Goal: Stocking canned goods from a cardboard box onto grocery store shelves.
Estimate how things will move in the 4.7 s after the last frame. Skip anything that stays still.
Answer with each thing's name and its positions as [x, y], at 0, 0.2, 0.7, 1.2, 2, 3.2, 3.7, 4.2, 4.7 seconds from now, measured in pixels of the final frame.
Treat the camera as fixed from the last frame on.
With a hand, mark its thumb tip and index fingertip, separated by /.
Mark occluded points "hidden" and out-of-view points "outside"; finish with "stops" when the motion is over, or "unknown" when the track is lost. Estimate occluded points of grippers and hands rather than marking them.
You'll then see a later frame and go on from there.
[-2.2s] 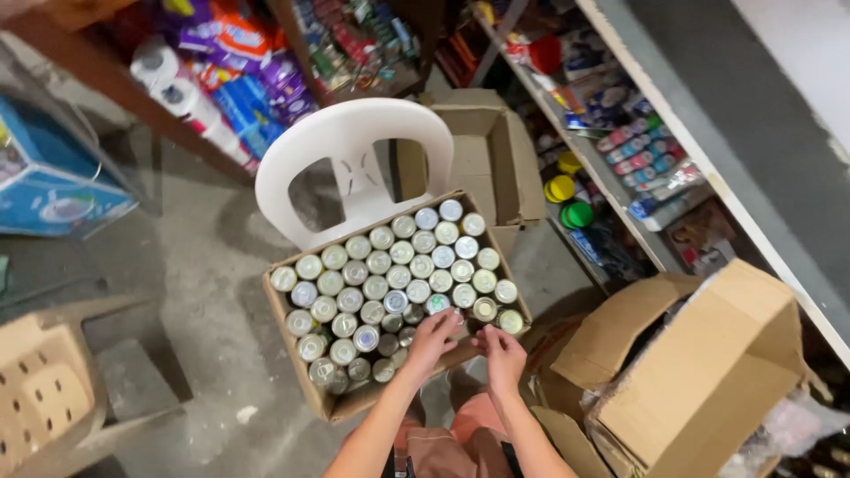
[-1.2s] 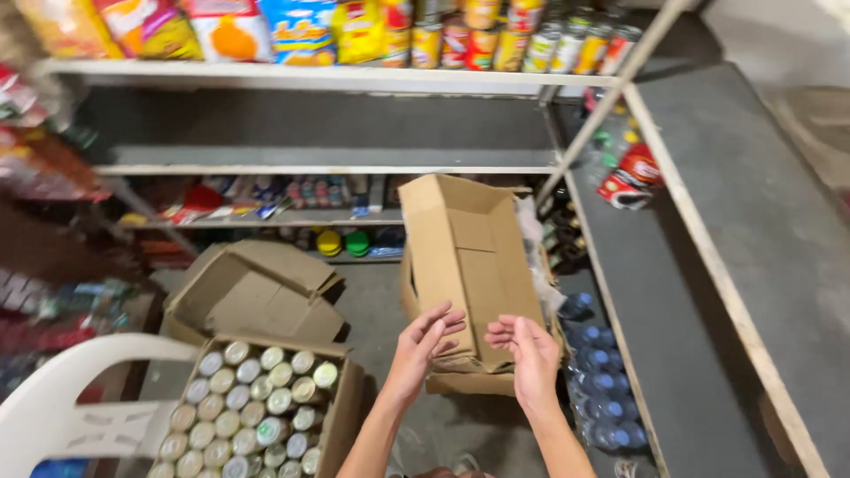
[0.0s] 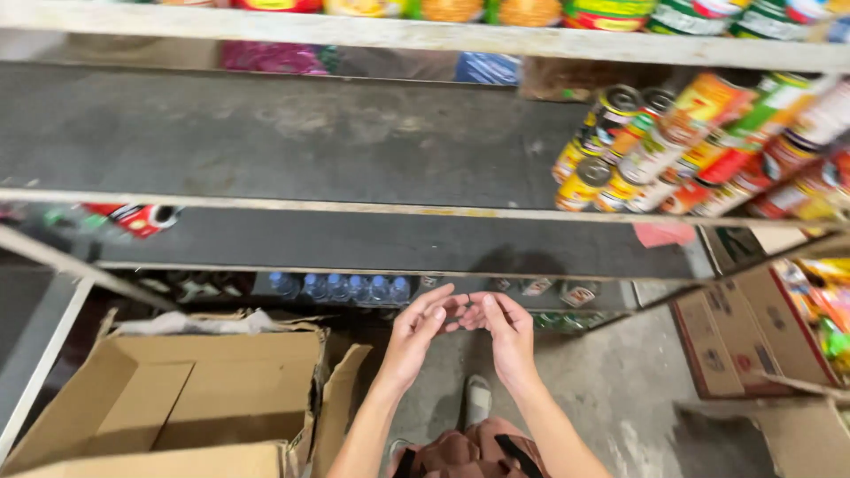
black Family's sardine can: [607, 118] [607, 118] [607, 118] [604, 118] [526, 218] [324, 407] outside outside outside
small yellow can: [582, 185] [582, 185] [582, 185] [582, 185] [587, 204] [362, 371] [281, 407] outside outside
left hand: [441, 307]/[452, 287] [486, 302]/[497, 282] [578, 215]/[573, 186] [626, 131]/[592, 87] [521, 211]/[519, 196] [286, 413]/[310, 384] outside/[221, 476] outside outside
right hand: [489, 298]/[471, 297] [528, 295]/[511, 292] [589, 252]/[586, 242] [594, 222]/[624, 186] [582, 224]/[604, 227] [356, 328]/[325, 344] [238, 379]/[224, 412] outside outside

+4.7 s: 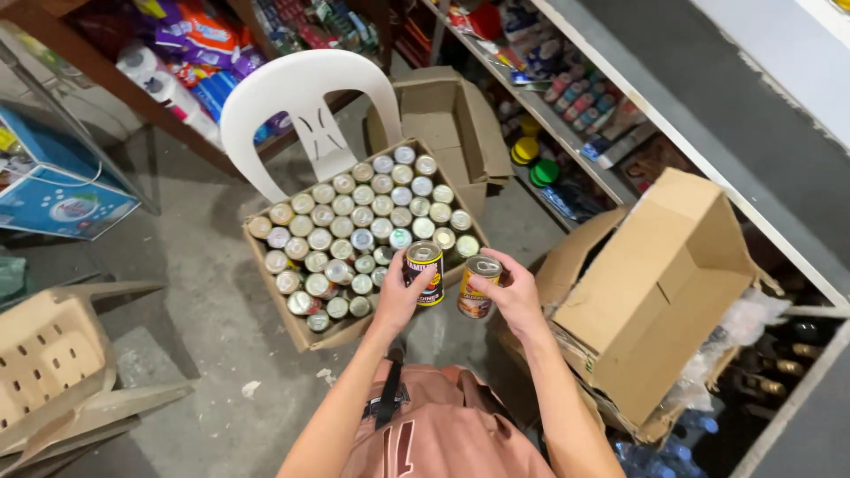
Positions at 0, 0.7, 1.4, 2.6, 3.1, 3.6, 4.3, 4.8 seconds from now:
black Family's sardine can: [424, 272] [369, 254] [361, 269] [373, 244] [377, 243] [378, 244] [378, 244] hidden
small yellow can: [478, 287] [415, 246] [416, 244] [414, 243] [415, 244] [415, 241] hidden hidden
left hand: [431, 269]/[418, 247] [385, 270]/[367, 249] [379, 286]/[357, 269] [388, 257]/[367, 248] [389, 256]/[369, 252] [398, 267]/[367, 258] [403, 256]/[395, 245] [415, 237]/[410, 224]
right hand: [473, 281]/[481, 251] [413, 257]/[423, 232] [415, 258]/[417, 231] [414, 257]/[415, 229] [414, 258]/[415, 232] [416, 256]/[415, 227] [388, 235]/[388, 226] [428, 202]/[423, 201]

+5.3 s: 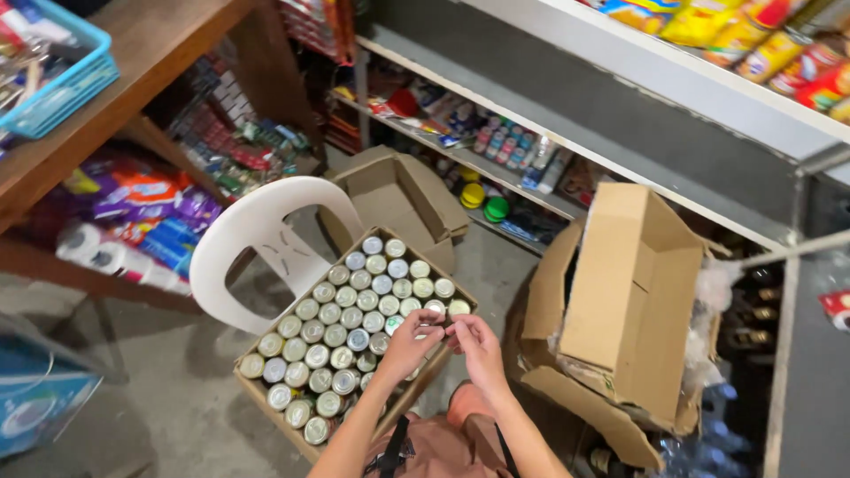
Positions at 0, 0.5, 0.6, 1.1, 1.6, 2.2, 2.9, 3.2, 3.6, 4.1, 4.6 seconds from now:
left hand: [441, 332]/[436, 316] [544, 371]/[547, 355] [573, 392]/[577, 376] outside outside outside outside unknown
right hand: [460, 324]/[453, 321] [557, 392]/[549, 383] [584, 417]/[574, 406] outside outside outside outside outside outside outside outside

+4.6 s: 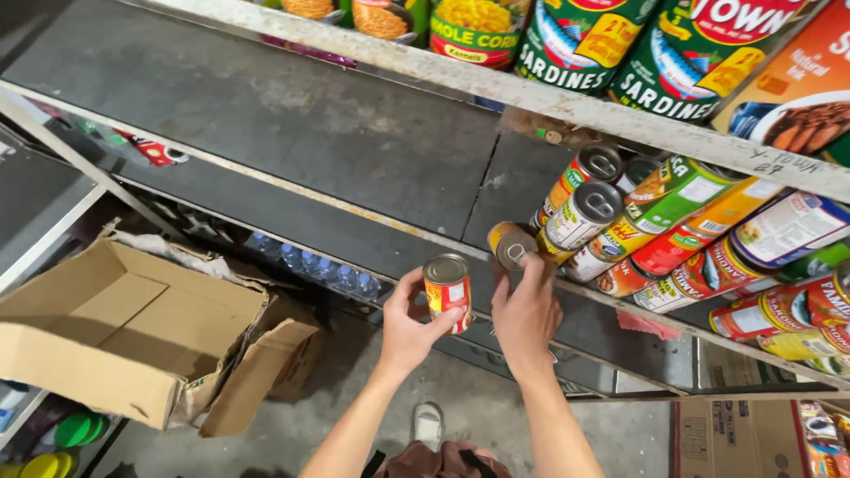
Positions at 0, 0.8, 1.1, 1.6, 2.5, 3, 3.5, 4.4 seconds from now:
small yellow can: [513, 248] [393, 324] [314, 381] [208, 460] outside outside outside outside
red-orange Lucky 7 can: [448, 292] [329, 361] [265, 432] outside outside outside outside outside
left hand: [458, 311]/[435, 271] [330, 374]/[308, 341] [248, 437]/[241, 408] outside outside outside outside outside
right hand: [501, 275]/[524, 260] [406, 311]/[420, 288] [327, 342]/[314, 334] [202, 412]/[189, 420] outside outside outside outside

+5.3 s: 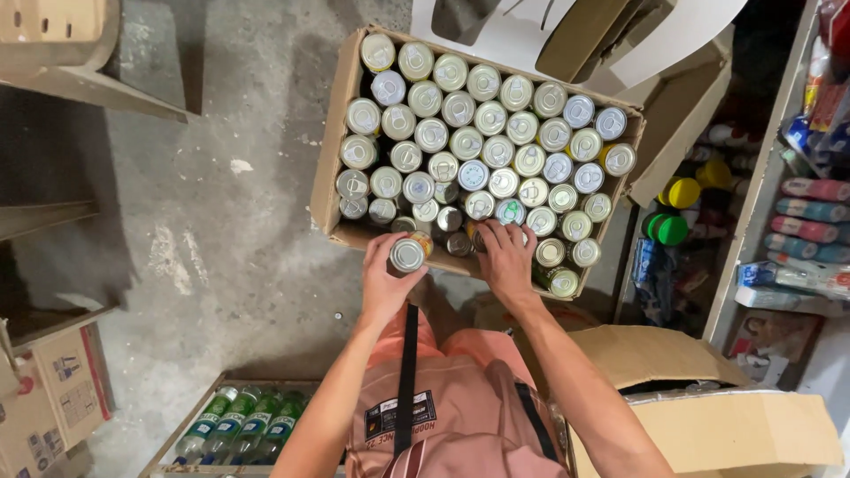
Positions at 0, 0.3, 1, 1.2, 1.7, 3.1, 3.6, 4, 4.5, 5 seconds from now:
red-orange Lucky 7 can: [410, 252] [416, 252] [444, 227] [450, 217] [451, 205] [459, 205] [460, 201] stops
left hand: [424, 270]/[404, 236] [428, 266]/[410, 232] [460, 236]/[441, 205] [462, 223]/[444, 195] [473, 211]/[436, 204] [429, 223]/[419, 215] [419, 221]/[415, 217] [421, 213]/[416, 217] [421, 221]/[417, 208] [431, 254]/[433, 230]
right hand: [482, 256]/[481, 225] [482, 256]/[482, 233] [480, 252]/[481, 232] [480, 252]/[481, 231] [483, 249]/[482, 231] [457, 227]/[466, 207] [447, 213]/[456, 183] [453, 214]/[460, 180] [464, 233]/[471, 207] [525, 250]/[524, 238]

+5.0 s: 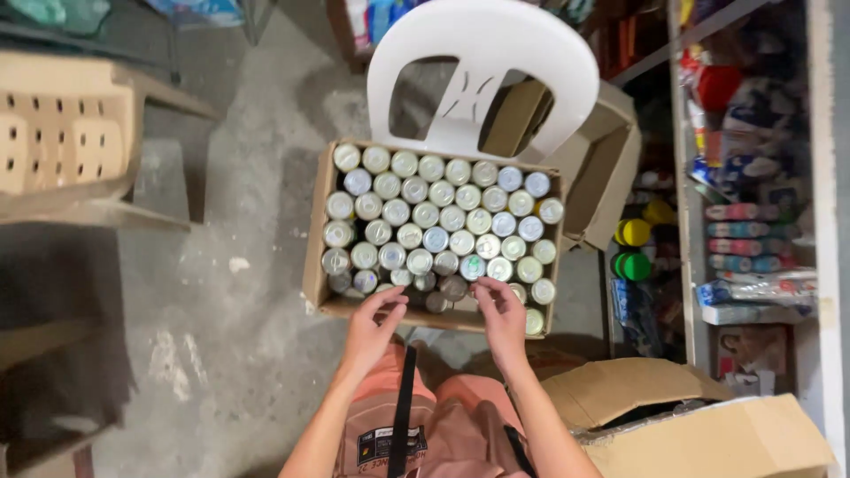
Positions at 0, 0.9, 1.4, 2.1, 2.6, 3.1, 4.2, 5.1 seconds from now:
left hand: [402, 307]/[402, 287] [585, 384]/[602, 374] outside outside outside outside outside outside
right hand: [479, 291]/[477, 281] [654, 470]/[627, 425] outside outside outside outside outside outside

